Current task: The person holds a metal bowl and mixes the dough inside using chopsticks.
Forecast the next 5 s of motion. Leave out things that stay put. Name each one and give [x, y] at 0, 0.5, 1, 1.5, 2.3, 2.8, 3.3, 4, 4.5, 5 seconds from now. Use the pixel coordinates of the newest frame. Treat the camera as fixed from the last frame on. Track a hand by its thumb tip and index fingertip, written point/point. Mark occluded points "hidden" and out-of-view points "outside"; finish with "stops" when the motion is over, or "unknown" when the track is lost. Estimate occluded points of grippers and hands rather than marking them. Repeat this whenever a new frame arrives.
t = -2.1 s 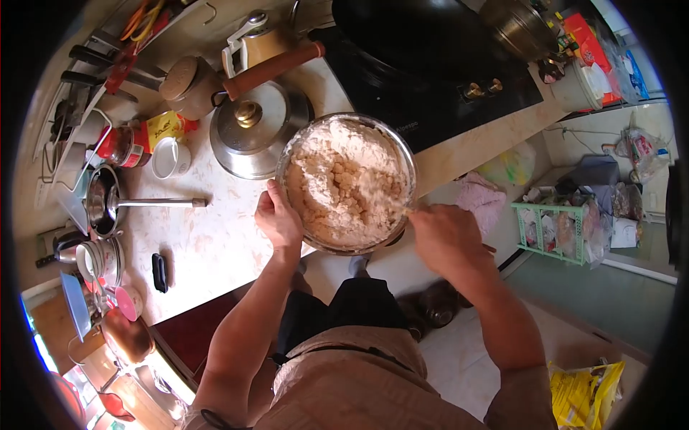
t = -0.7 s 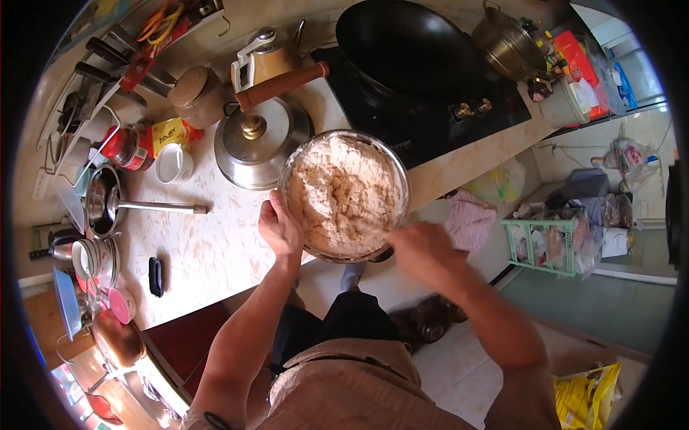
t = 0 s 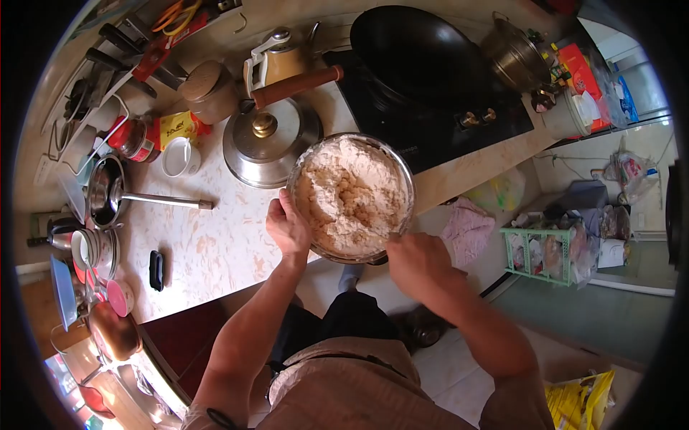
pair of wooden chopsticks: [392, 239] [391, 239] [404, 215] [407, 227] [357, 230] [379, 243] [396, 230] [413, 227] [412, 217] [402, 183]
right hand: [405, 254]/[404, 256] [403, 247]/[403, 249] [417, 229]/[417, 231] [419, 243]/[419, 243] [364, 251]/[365, 249] [392, 251]/[390, 249] [413, 238]/[413, 237] [425, 234]/[425, 235] [421, 213]/[425, 214] [403, 184]/[417, 187]

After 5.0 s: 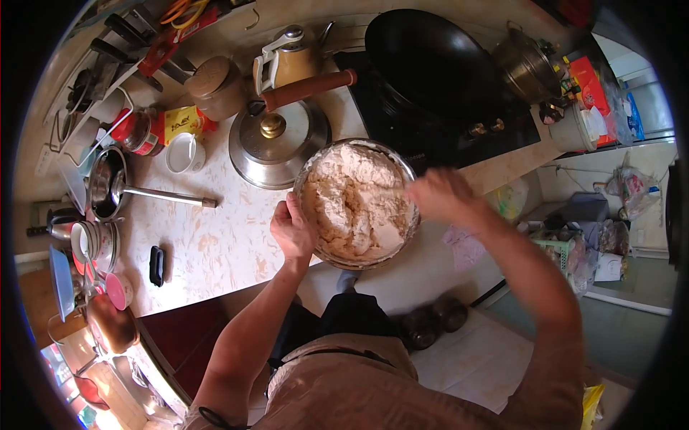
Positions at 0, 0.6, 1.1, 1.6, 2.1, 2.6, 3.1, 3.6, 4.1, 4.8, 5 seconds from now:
pair of wooden chopsticks: [409, 193] [411, 239] [406, 244] [407, 234] [405, 217] [412, 207] [398, 198] [394, 196] [411, 213] [405, 202] [407, 230]
right hand: [411, 194]/[424, 198] [421, 247]/[420, 251] [410, 240]/[412, 242] [416, 242]/[413, 243] [410, 228]/[408, 230] [417, 219]/[417, 217] [414, 210]/[414, 211] [408, 204]/[407, 206] [419, 225]/[417, 224] [411, 215]/[410, 217] [418, 235]/[417, 237]

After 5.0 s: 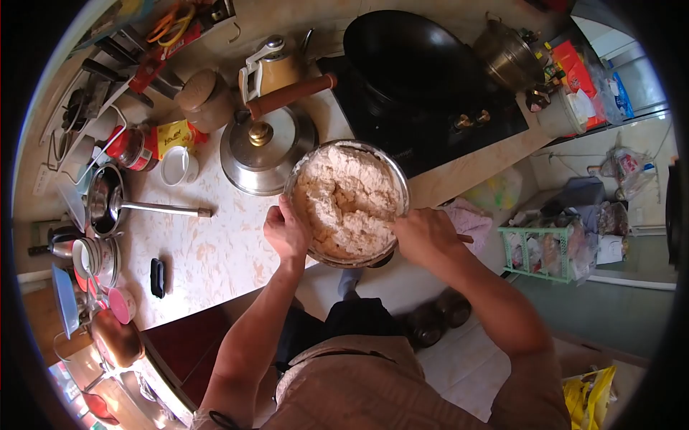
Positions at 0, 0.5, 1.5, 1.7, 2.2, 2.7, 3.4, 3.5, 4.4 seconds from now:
pair of wooden chopsticks: [396, 224] [397, 226] [388, 232] [393, 226] [398, 232] [400, 221] [378, 214] [369, 213] [377, 202]
right hand: [407, 228]/[406, 230] [405, 236]/[404, 236] [384, 237]/[397, 244] [401, 234]/[401, 236] [405, 242]/[407, 244] [402, 234]/[402, 235] [379, 224]/[382, 227] [374, 221]/[377, 220] [382, 211]/[381, 212]

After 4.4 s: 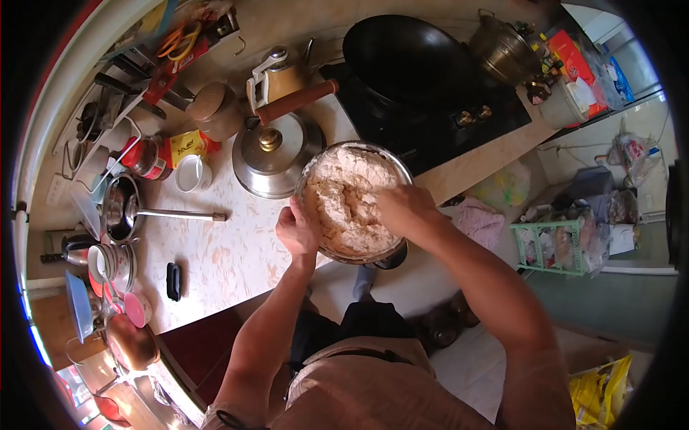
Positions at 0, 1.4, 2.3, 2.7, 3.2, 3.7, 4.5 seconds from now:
pair of wooden chopsticks: [383, 198] [356, 234] [383, 216] [383, 226] [392, 224] [388, 228] [374, 256]
left hand: [294, 195]/[304, 217] [291, 197]/[304, 218] [290, 196]/[303, 218] [289, 195]/[302, 217] [290, 197]/[303, 218] [290, 199]/[306, 218] [303, 235]/[324, 241]
right hand: [389, 206]/[387, 208] [360, 240]/[363, 242] [384, 221]/[392, 220] [385, 231]/[392, 227] [396, 231]/[398, 229] [389, 233]/[399, 227] [370, 259]/[383, 264]

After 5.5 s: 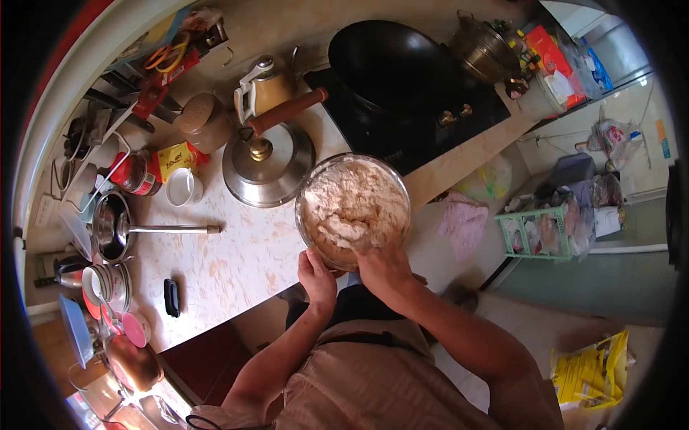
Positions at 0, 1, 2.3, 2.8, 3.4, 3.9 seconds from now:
pair of wooden chopsticks: [361, 248] [385, 230] [391, 195] [397, 225] [378, 212] [382, 208]
left hand: [309, 250]/[321, 253] [301, 239]/[312, 248] [285, 215]/[297, 230] [284, 206]/[294, 221] [284, 192]/[285, 209] [285, 190]/[285, 205]
right hand: [367, 262]/[366, 262] [395, 242]/[393, 240] [402, 195]/[402, 195] [413, 227]/[413, 229] [380, 220]/[383, 221] [393, 213]/[389, 215]

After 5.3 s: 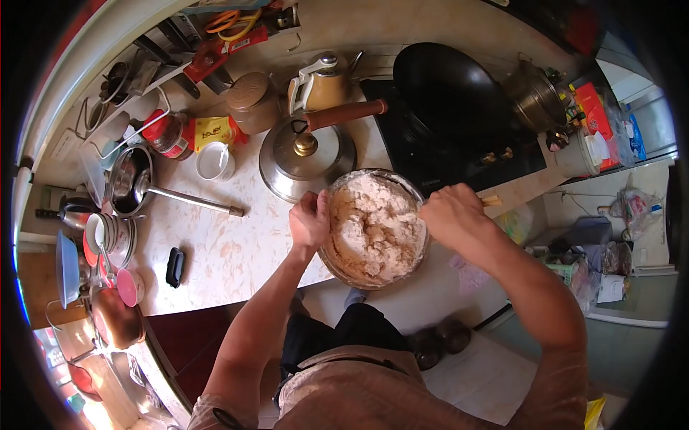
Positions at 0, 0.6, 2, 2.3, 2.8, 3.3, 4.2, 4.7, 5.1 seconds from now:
pair of wooden chopsticks: [431, 209] [417, 219] [397, 241] [406, 237] [407, 249] [423, 235] [423, 198] [420, 208] [432, 252]
right hand: [433, 215]/[434, 217] [424, 222]/[422, 225] [400, 248]/[402, 248] [406, 239]/[410, 240] [402, 248]/[409, 256] [420, 239]/[426, 247] [425, 200]/[429, 200] [421, 213]/[430, 212] [438, 256]/[440, 258]

